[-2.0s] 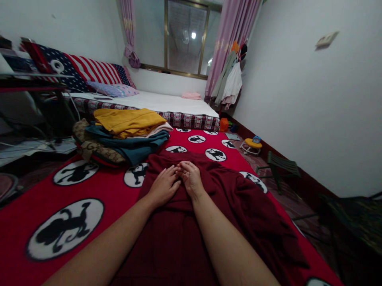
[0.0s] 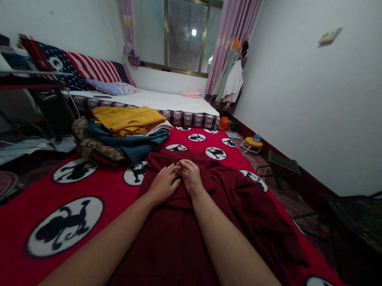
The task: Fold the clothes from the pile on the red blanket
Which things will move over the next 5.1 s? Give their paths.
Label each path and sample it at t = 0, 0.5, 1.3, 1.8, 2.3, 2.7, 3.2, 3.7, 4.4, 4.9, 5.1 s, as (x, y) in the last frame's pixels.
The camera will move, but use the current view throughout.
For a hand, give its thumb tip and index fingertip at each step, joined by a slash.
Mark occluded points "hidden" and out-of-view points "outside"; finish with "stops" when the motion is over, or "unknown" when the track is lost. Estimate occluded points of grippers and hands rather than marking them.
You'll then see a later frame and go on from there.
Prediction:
maroon zip-up jacket: (191, 212) (191, 212) (194, 220) (193, 223) (200, 218) (202, 217) (202, 223) (194, 221) (180, 221) (181, 223) (179, 225)
left hand: (179, 180)/(183, 171) (179, 180)/(184, 172) (153, 168)/(157, 159) (165, 168)/(168, 159) (173, 175)/(172, 163) (175, 175)/(172, 163) (172, 171)/(174, 171) (150, 159)/(156, 157) (138, 149)/(142, 151) (131, 154)/(134, 150) (112, 146)/(113, 136)
right hand: (180, 162)/(182, 162) (181, 162)/(182, 162) (195, 180)/(197, 170) (177, 192)/(175, 177) outside outside (271, 227)/(278, 220) (271, 166)/(277, 161) (227, 226)/(227, 208) (238, 225)/(237, 219) (238, 224)/(238, 213)

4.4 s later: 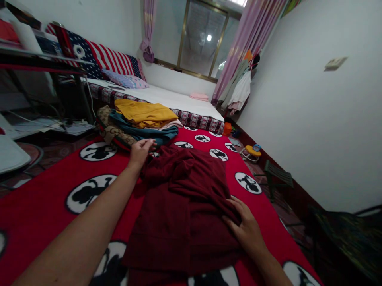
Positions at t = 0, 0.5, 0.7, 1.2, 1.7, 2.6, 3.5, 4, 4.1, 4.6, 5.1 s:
maroon zip-up jacket: (185, 205) (186, 206) (186, 206) (189, 206) (186, 201) (189, 208) (196, 209) (193, 211) (193, 210) (189, 205) (190, 197)
left hand: (158, 140)/(158, 143) (150, 143)/(151, 141) (138, 134)/(139, 126) (167, 161)/(167, 154) (160, 160)/(159, 146) (190, 172)/(193, 168) (189, 176)/(195, 168) (186, 173)/(192, 169) (189, 173)/(192, 171) (168, 156)/(164, 143) (153, 132)/(153, 142)
right hand: (224, 214)/(226, 200) (235, 212)/(234, 208) (235, 212)/(236, 204) (235, 199)/(233, 199) (205, 165)/(212, 150) (225, 160)/(230, 157) (254, 227)/(253, 223) (229, 173)/(234, 164) (226, 167)/(236, 160) (224, 168)/(227, 167) (227, 158)/(228, 157)

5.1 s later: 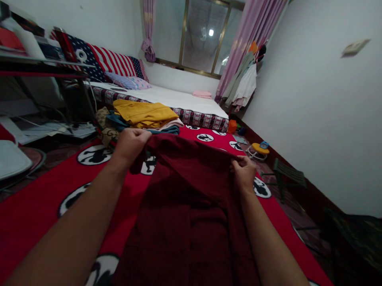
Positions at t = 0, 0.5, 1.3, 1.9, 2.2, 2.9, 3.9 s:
maroon zip-up jacket: (191, 203) (189, 209) (189, 212) (188, 214) (186, 216) (180, 214) (176, 211)
left hand: (148, 134)/(149, 144) (166, 157)/(166, 153) (164, 157)/(166, 156) (176, 164)/(177, 163) (173, 199)/(183, 196) (164, 175)/(168, 172) (155, 149)/(161, 145)
right hand: (231, 159)/(232, 158) (220, 167)/(222, 159) (223, 158)/(222, 157) (212, 203)/(222, 205) (225, 257)/(225, 245) (199, 203)/(197, 202) (194, 181)/(195, 170)

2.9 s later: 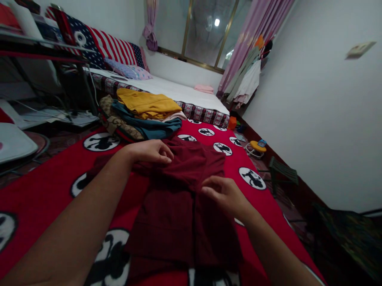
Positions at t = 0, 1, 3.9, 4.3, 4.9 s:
maroon zip-up jacket: (184, 199) (179, 197) (195, 198) (194, 198) (191, 197)
left hand: (169, 163)/(172, 162) (161, 139)/(167, 136) (190, 177)/(197, 176) (181, 184)/(187, 186) (199, 170)/(200, 160)
right hand: (202, 189)/(200, 189) (197, 171)/(197, 161) (236, 155)/(228, 151) (255, 160)/(252, 156) (205, 166)/(199, 162)

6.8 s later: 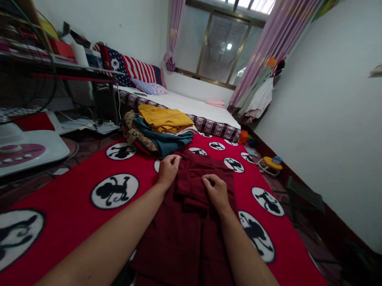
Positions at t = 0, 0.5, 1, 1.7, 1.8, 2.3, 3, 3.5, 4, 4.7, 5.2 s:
left hand: (178, 157)/(181, 158) (174, 164)/(174, 160) (174, 164)/(175, 160) (186, 164)/(186, 166) (186, 163)/(187, 165) (194, 178)/(186, 170) (208, 189)/(209, 174) (206, 189)/(207, 175) (207, 190)/(206, 176) (199, 219)/(208, 190) (150, 210)/(165, 213)
right hand: (206, 178)/(202, 178) (197, 159)/(194, 158) (182, 149)/(180, 152) (219, 160)/(218, 159) (225, 168)/(224, 167) (222, 172)/(222, 173) (206, 179)/(203, 170) (207, 178)/(205, 171) (218, 171)/(218, 165) (226, 206)/(224, 190) (256, 250)/(240, 230)

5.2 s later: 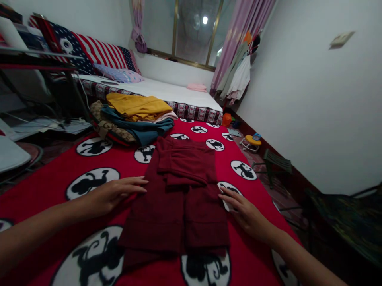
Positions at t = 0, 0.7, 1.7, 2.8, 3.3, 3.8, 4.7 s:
maroon zip-up jacket: (182, 191) (180, 192) (181, 160) (182, 161) (183, 160) (181, 161) (186, 157)
left hand: (133, 195)/(148, 196) (136, 210)/(156, 202) (166, 143)/(159, 141) (166, 146)/(162, 140) (153, 172)/(146, 170) (159, 145)/(154, 147) (152, 154)/(160, 153)
right hand: (232, 208)/(219, 196) (212, 208)/(201, 199) (208, 152)/(211, 150) (204, 152)/(207, 147) (206, 155)/(209, 151) (204, 152)/(208, 150) (222, 151)/(218, 149)

